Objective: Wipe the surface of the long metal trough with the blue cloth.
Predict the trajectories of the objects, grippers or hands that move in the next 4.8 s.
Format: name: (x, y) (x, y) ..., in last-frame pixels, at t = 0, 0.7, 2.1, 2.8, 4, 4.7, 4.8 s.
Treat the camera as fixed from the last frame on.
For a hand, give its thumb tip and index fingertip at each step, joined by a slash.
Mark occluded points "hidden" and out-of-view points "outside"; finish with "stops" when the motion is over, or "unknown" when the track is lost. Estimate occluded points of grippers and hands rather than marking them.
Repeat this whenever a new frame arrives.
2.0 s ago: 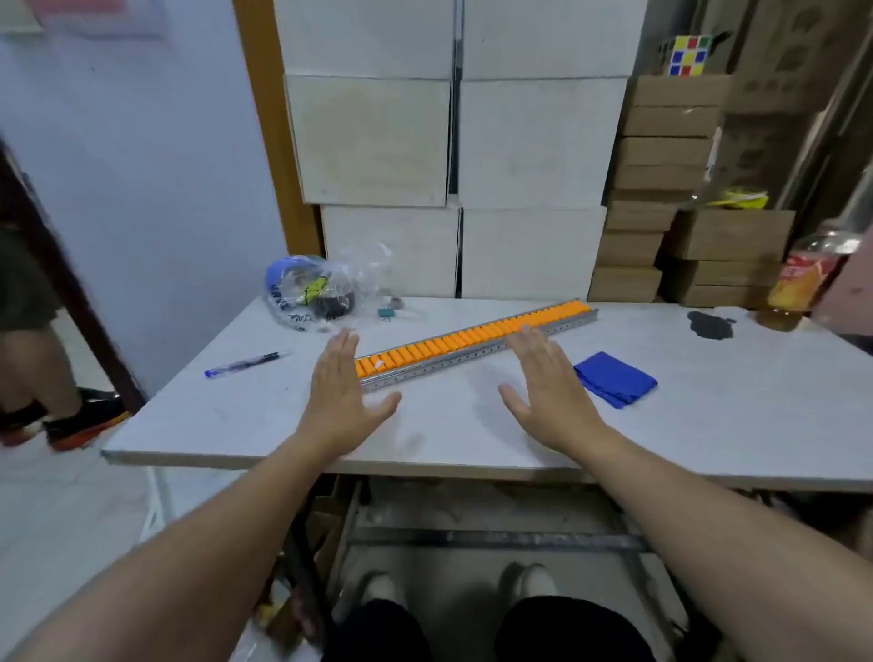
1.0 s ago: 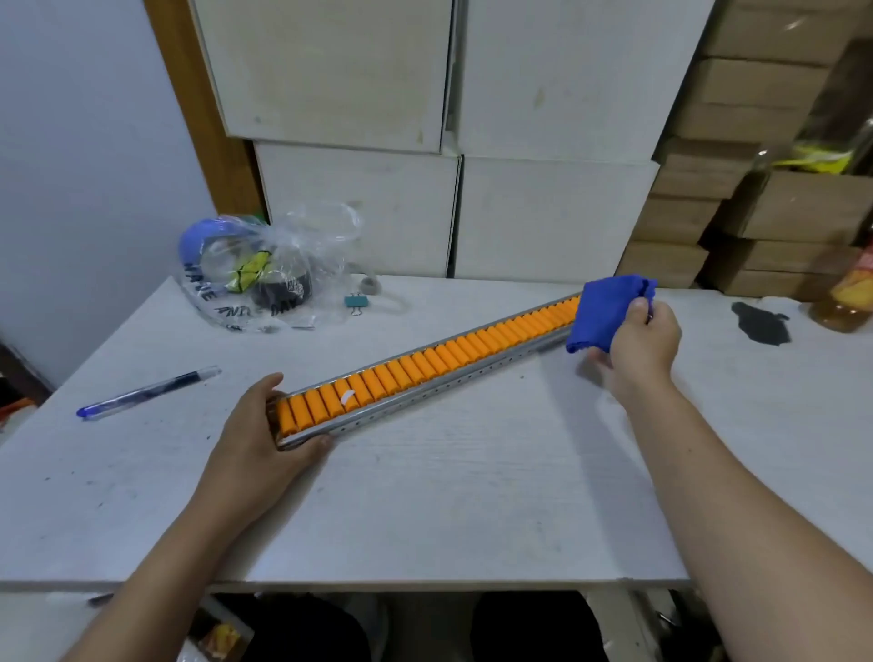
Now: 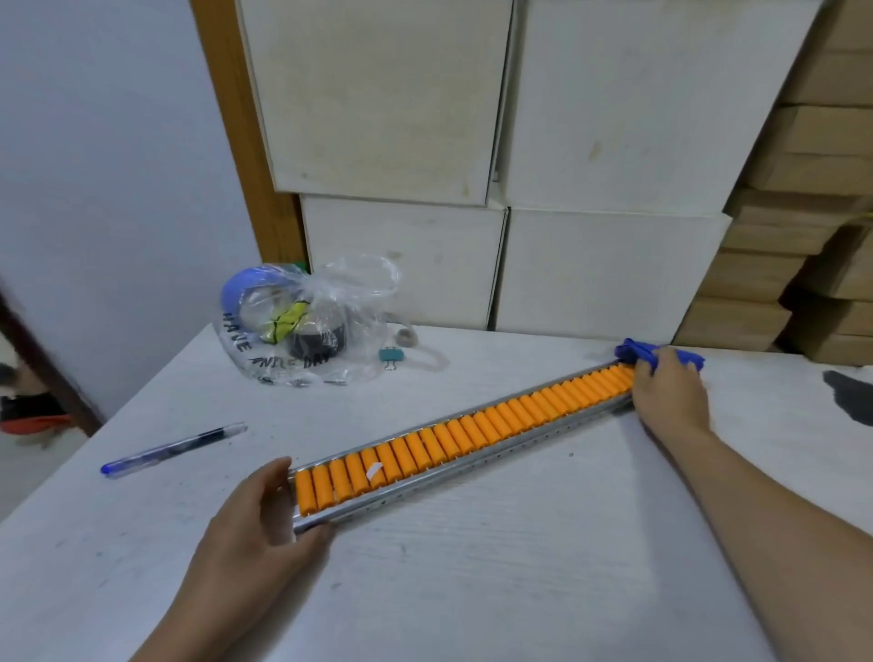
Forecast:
blue cloth: (655, 355) (461, 407) (456, 414) (683, 319) (410, 424) (483, 521) (486, 559)
metal trough with orange rollers: (484, 434) (512, 430) (516, 434) (502, 434) stops
left hand: (334, 537)/(308, 460) (327, 532)/(301, 462) (269, 500)/(255, 455) (339, 527)/(302, 446) (337, 523)/(271, 434) (332, 525)/(262, 437) (334, 524)/(270, 438)
right hand: (647, 362)/(650, 374) (456, 415)/(467, 421) (477, 406)/(464, 400) (701, 327)/(679, 336) (402, 454)/(405, 449) (487, 588)/(473, 526) outside/(458, 578)

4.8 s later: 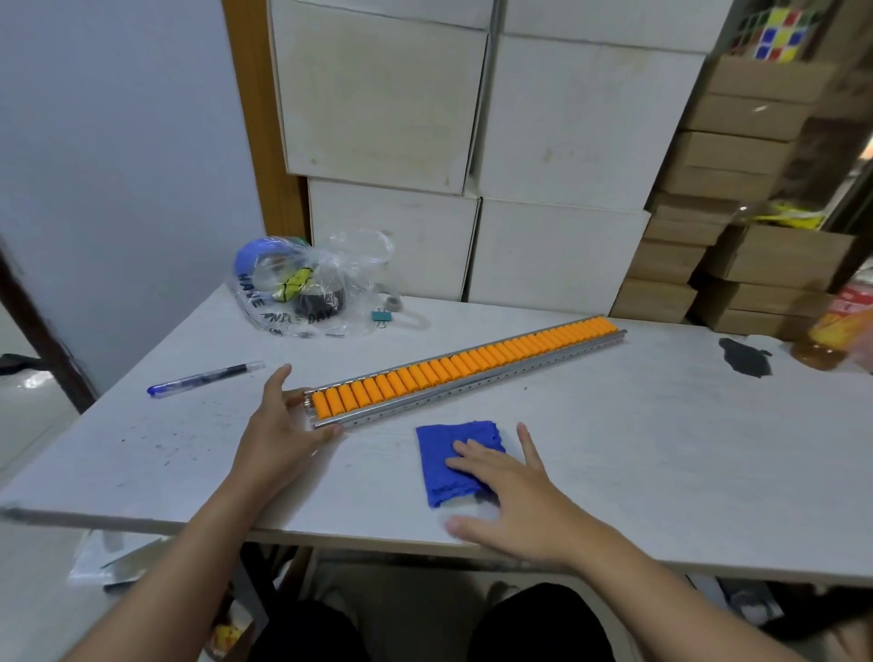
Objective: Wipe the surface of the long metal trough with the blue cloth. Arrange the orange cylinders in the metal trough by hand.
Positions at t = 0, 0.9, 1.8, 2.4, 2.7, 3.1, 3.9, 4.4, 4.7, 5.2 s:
blue cloth: (458, 460) (466, 476) (466, 476) (454, 470) (451, 404) (310, 398) (586, 320) (562, 280) (414, 359) (319, 399)
left hand: (345, 426)/(292, 364) (343, 428)/(296, 368) (343, 429)/(305, 370) (343, 428)/(306, 375) (344, 428)/(306, 374) (320, 420)/(313, 397) (342, 434)/(318, 383) (347, 442)/(319, 388) (344, 432)/(315, 382) (328, 422)/(288, 365)
right hand: (445, 516)/(440, 455) (388, 401)/(385, 368) (583, 324)/(599, 334) (441, 506)/(423, 438) (458, 382)/(454, 403) (321, 421)/(301, 392) (585, 330)/(584, 338) (569, 283)/(560, 295) (426, 334)/(410, 336) (329, 432)/(316, 412)

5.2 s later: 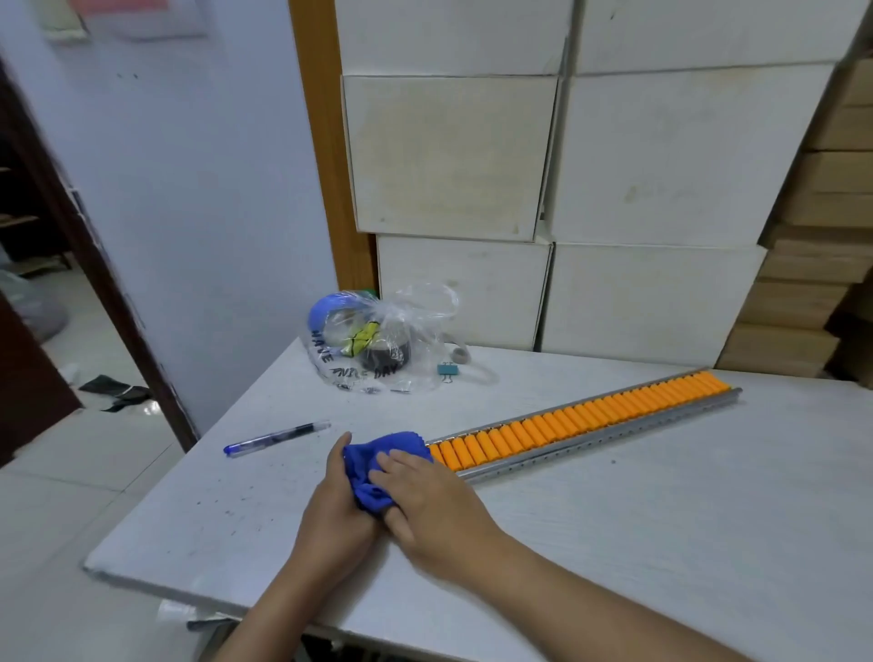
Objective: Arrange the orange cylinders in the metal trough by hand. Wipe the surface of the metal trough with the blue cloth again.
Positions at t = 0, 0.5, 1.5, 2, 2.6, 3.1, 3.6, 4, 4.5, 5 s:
blue cloth: (382, 464) (565, 409) (546, 430) (504, 568) (531, 544) stops
left hand: (389, 498)/(351, 430) (405, 509)/(362, 434) (402, 510)/(370, 441) (406, 507)/(372, 440) (390, 493)/(368, 440) (395, 502)/(370, 438) (396, 503)/(369, 440) (398, 505)/(371, 440) (390, 507)/(371, 441) (388, 509)/(372, 441)
right hand: (389, 511)/(378, 483) (565, 436)/(561, 407) (558, 459)/(538, 423) (501, 575)/(472, 510) (350, 507)/(351, 459) (358, 504)/(361, 454) (390, 492)/(375, 460) (392, 490)/(375, 461) (382, 493)/(370, 459) (374, 499)/(375, 455)

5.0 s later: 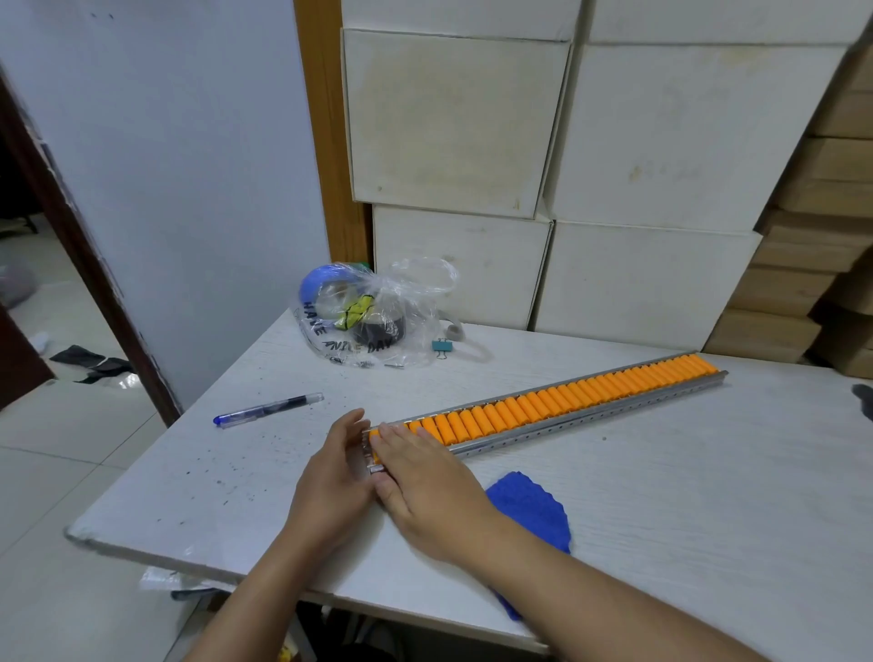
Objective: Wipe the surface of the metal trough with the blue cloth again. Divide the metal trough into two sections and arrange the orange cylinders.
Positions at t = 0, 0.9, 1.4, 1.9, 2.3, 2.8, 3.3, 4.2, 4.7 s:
blue cloth: (529, 519) (529, 519) (529, 519) (621, 462) (577, 523) (574, 531) stops
metal trough with orange rollers: (548, 410) (544, 410) (540, 407) (545, 408) (543, 409) (534, 405) (520, 407) (525, 409) (532, 421)
left hand: (385, 480)/(368, 413) (400, 479)/(367, 414) (406, 486)/(383, 413) (395, 477)/(370, 414) (398, 478)/(373, 415) (393, 473)/(365, 409) (396, 478)/(366, 408) (394, 474)/(363, 404) (386, 493)/(353, 405)
right hand: (372, 470)/(372, 428) (620, 385)/(624, 377) (688, 367)/(688, 361) (568, 473)/(571, 432) (542, 571)/(521, 482) (360, 467)/(356, 420) (428, 454)/(425, 406) (455, 444)/(452, 404) (492, 453)/(488, 401)

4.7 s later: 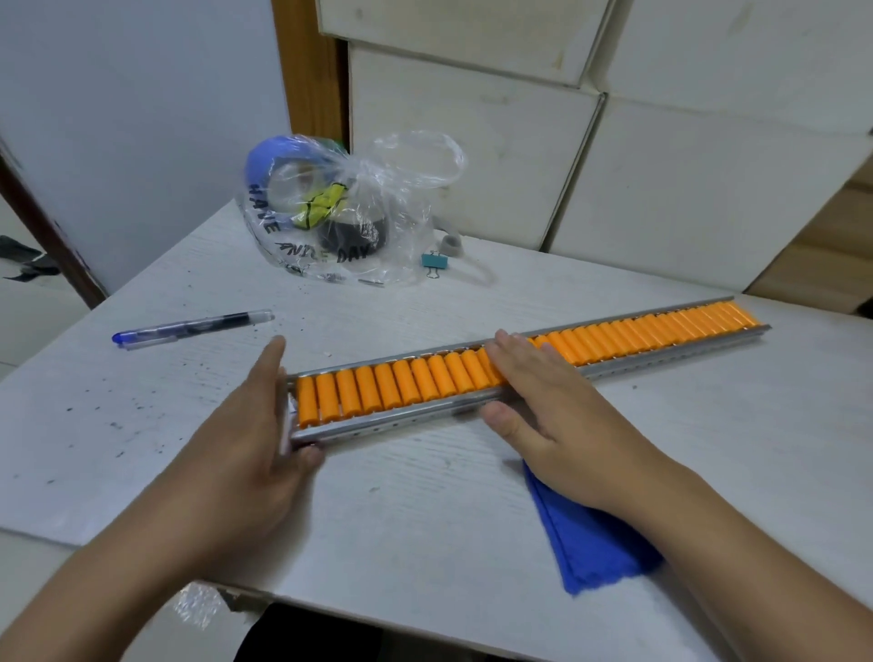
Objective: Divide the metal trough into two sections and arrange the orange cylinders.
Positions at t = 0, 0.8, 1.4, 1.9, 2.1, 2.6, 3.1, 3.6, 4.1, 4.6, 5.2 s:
blue cloth: (589, 532) (589, 532) (589, 532) (589, 532) (589, 532) (589, 532) (589, 532) (589, 532) (589, 532) (589, 532) (573, 485)
metal trough with orange rollers: (535, 363) (513, 362) (510, 364) (510, 364) (505, 369) (439, 392) (432, 395) (435, 391) (435, 391) (426, 394) (488, 364)
left hand: (330, 445)/(287, 325) (458, 395)/(437, 314) (451, 404)/(431, 322) (455, 402)/(439, 323) (445, 408)/(433, 329) (483, 440)/(463, 331) (548, 395)/(519, 322) (558, 389)/(529, 328) (556, 393)/(526, 325) (507, 408)/(497, 317) (518, 386)/(511, 306)
right hand: (480, 404)/(477, 332) (567, 360)/(557, 316) (445, 411)/(431, 357) (599, 355)/(594, 316) (597, 356)/(592, 316) (542, 395)/(533, 338) (560, 387)/(548, 336) (683, 330)/(688, 309) (604, 367)/(592, 326) (606, 429)/(581, 389) (581, 537)/(530, 453)

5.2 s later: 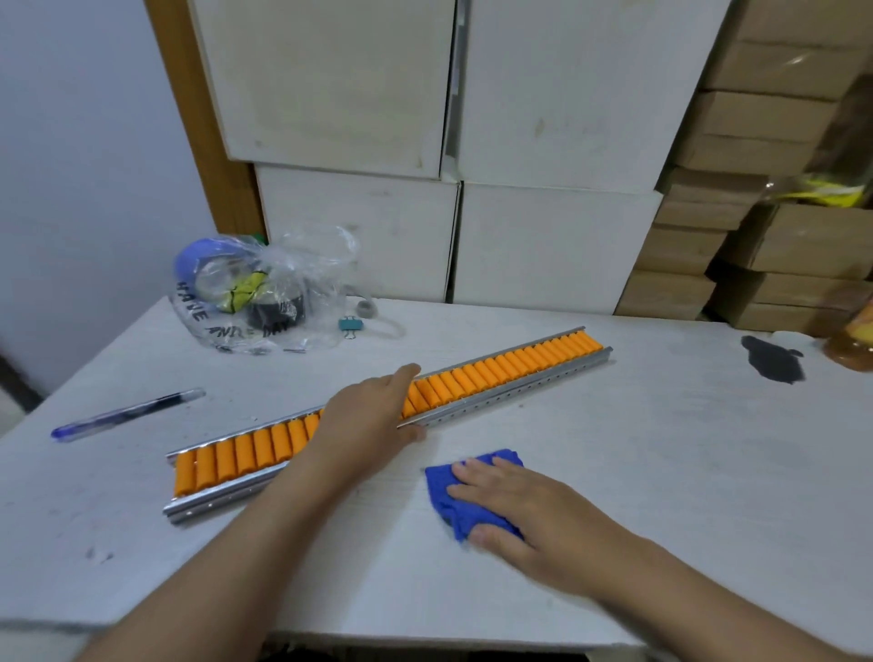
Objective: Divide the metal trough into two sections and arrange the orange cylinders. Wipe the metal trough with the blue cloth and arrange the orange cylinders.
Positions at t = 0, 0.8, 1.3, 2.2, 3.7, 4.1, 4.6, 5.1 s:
blue cloth: (471, 494) (158, 448) (275, 426) (580, 299) (409, 380) (557, 325) (467, 323) (334, 540)
left hand: (431, 421)/(419, 355) (218, 491)/(142, 402) (226, 505)/(134, 410) (227, 506)/(163, 415) (217, 506)/(153, 416) (225, 506)/(171, 416) (219, 510)/(168, 419) (223, 509)/(164, 420)
right hand: (472, 533)/(442, 476) (148, 480)/(157, 429) (269, 455)/(271, 409) (579, 312)/(578, 332) (412, 400)/(408, 378) (557, 333)/(562, 349) (469, 342)/(456, 335) (298, 488)/(281, 446)

